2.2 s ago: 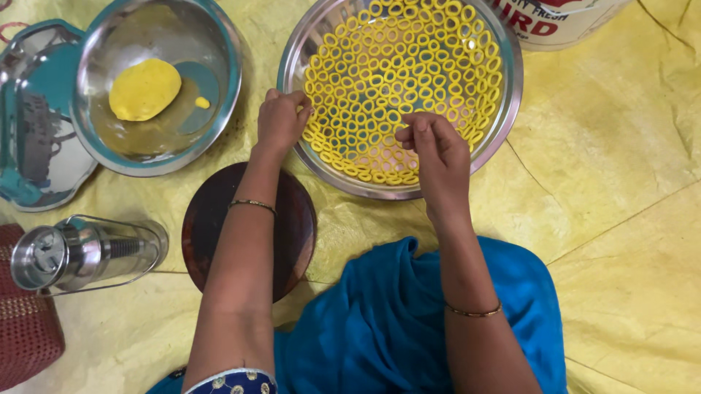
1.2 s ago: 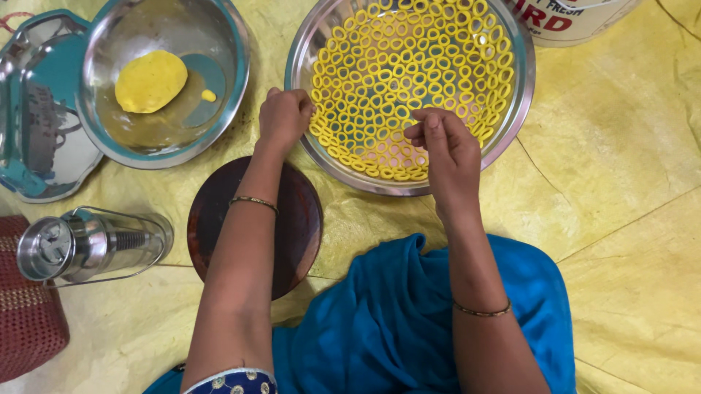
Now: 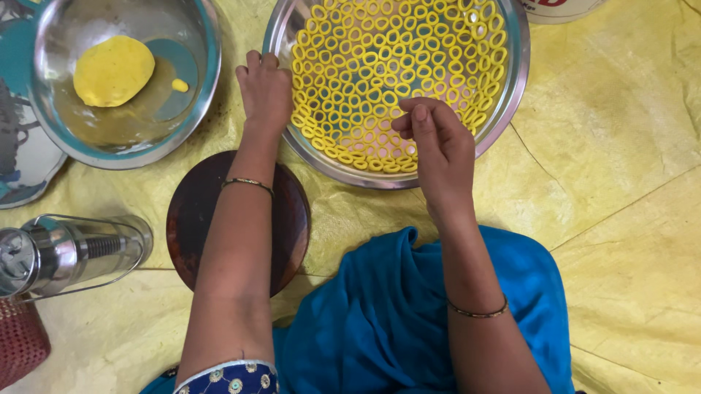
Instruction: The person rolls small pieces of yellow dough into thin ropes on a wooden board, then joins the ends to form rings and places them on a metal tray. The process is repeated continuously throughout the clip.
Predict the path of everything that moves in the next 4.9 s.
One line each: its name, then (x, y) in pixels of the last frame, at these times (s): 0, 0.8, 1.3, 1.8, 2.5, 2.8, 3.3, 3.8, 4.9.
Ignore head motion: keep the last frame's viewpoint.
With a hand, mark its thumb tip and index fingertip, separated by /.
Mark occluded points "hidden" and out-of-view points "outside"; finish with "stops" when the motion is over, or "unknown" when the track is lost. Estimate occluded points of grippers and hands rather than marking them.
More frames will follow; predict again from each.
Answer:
left hand: (278, 92)/(283, 85) (214, 222)/(200, 223) (216, 236)/(208, 231) (229, 192)/(186, 177) (208, 180)/(166, 160) (242, 195)/(203, 166) (251, 195)/(207, 165) (270, 211)/(230, 177) (259, 200)/(218, 168)
right hand: (418, 108)/(402, 103) (341, 133)/(335, 133) (292, 183)/(292, 173) (282, 185)/(283, 171) (283, 186)/(284, 174) (280, 188)/(282, 174) (285, 192)/(286, 177) (272, 210)/(275, 201) (270, 204)/(274, 196)

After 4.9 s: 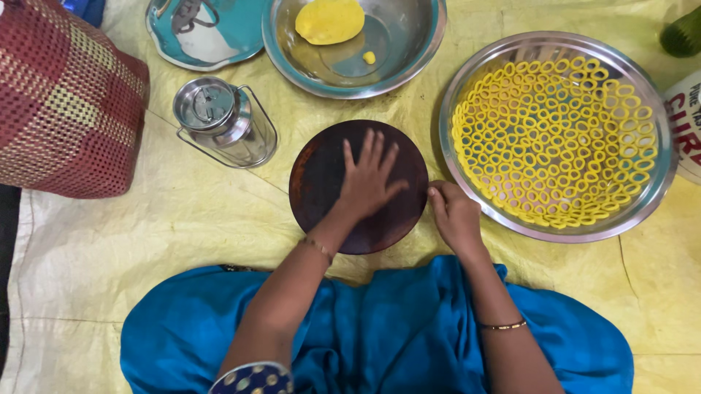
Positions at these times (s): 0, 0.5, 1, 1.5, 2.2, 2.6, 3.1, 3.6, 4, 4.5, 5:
yellow dough rope shaped into a ring: hidden (361, 183) (366, 184) (366, 182) (372, 170) (370, 179) (369, 170) (371, 182) (373, 176) (374, 189) (372, 182)
left hand: (405, 184)/(392, 144) (346, 203)/(325, 171) (369, 219)/(350, 187) (371, 215)/(346, 182) (381, 194)/(359, 159) (381, 220)/(352, 183) (377, 192)/(352, 157) (385, 216)/(364, 177) (384, 206)/(361, 167) (401, 234)/(379, 191) (397, 216)/(374, 175)

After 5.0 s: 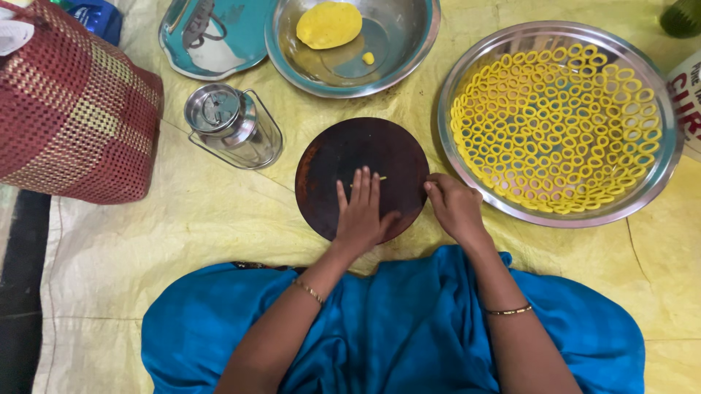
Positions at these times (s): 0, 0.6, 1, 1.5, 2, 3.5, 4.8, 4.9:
yellow dough rope shaped into a ring: (372, 181) (378, 192) (375, 182) (377, 206) (371, 168) (393, 188) (400, 197) (399, 197)
left hand: (397, 212)/(373, 173) (398, 234)/(372, 194) (390, 213)/(362, 173) (410, 269)/(386, 222) (386, 177)/(355, 143) (384, 185)/(388, 174) (394, 191)/(397, 188) (392, 190)/(397, 187)
right hand: (427, 184)/(428, 180) (427, 186)/(428, 180) (428, 186)/(428, 182) (426, 186)/(428, 182) (427, 186)/(428, 181) (407, 205)/(408, 194) (408, 197)/(405, 190) (407, 198)/(404, 192)

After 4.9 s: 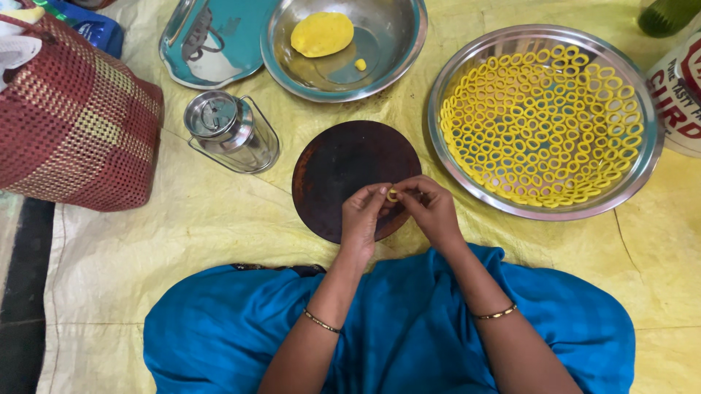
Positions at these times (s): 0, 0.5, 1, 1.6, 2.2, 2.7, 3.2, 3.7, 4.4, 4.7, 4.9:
yellow dough rope shaped into a ring: (392, 195) (395, 192) (392, 200) (384, 201) (379, 196) (377, 208) (380, 199) (381, 201) (378, 198) (370, 198) (367, 199)
left hand: (385, 189)/(390, 186) (391, 193)/(393, 190) (389, 194)/(394, 199) (378, 195)/(385, 199) (371, 193)/(377, 195) (375, 196)/(383, 203) (372, 192)/(383, 198) (371, 191)/(388, 189) (378, 203)/(384, 195) (369, 208)/(368, 200) (362, 205)/(366, 198)
right hand: (400, 196)/(397, 189) (399, 198)/(396, 181) (400, 201)/(397, 193) (408, 195)/(404, 175) (405, 195)/(401, 183) (404, 196)/(401, 183) (402, 199)/(401, 186) (401, 201)/(400, 188) stops

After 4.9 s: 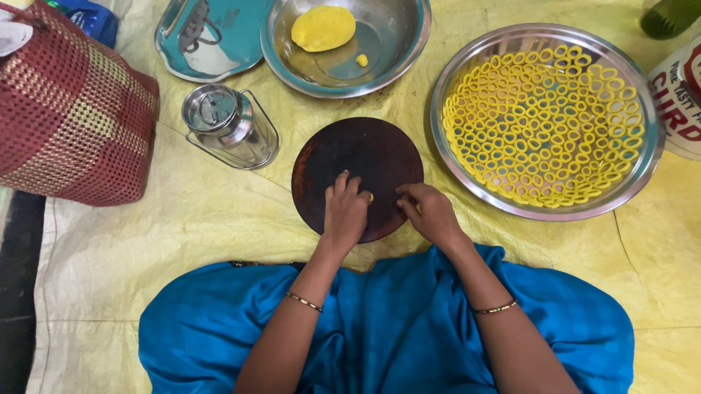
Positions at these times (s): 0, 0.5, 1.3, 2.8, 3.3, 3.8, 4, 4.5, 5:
yellow dough rope shaped into a ring: (369, 197) (370, 199) (363, 196) (359, 200) (365, 196) (451, 116) (460, 102) hidden hidden
left hand: (364, 203)/(368, 196) (369, 200)/(367, 198) (358, 201)/(362, 187) (353, 198)/(364, 190) (359, 195)/(362, 192) (447, 109)/(449, 104) (457, 99)/(460, 96) (455, 99)/(458, 96) (452, 103)/(457, 95)
right hand: (400, 203)/(399, 191) (399, 204)/(400, 192) (399, 205)/(400, 193) (399, 208)/(400, 197) (401, 210)/(402, 198) (404, 211)/(406, 200) (405, 213)/(407, 199) stops

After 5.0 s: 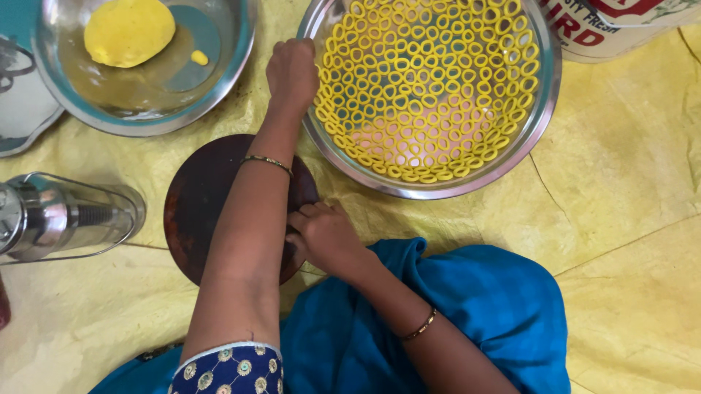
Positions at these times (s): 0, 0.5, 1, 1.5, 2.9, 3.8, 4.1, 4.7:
small yellow dough piece: (199, 58) (199, 58) (199, 58) (196, 78) hidden hidden hidden hidden
left hand: (308, 68)/(310, 56) (234, 98)/(218, 91) (207, 97)/(198, 73) (194, 76)/(185, 76) (139, 337)/(181, 293) outside/(117, 346) (69, 389)/(116, 312) (87, 360)/(127, 294)
right hand: (291, 241)/(289, 223) (292, 243)/(287, 227) (288, 243)/(286, 225) (286, 241)/(283, 225) outside (137, 330)/(136, 276) outside/(104, 382) (141, 385)/(124, 339)

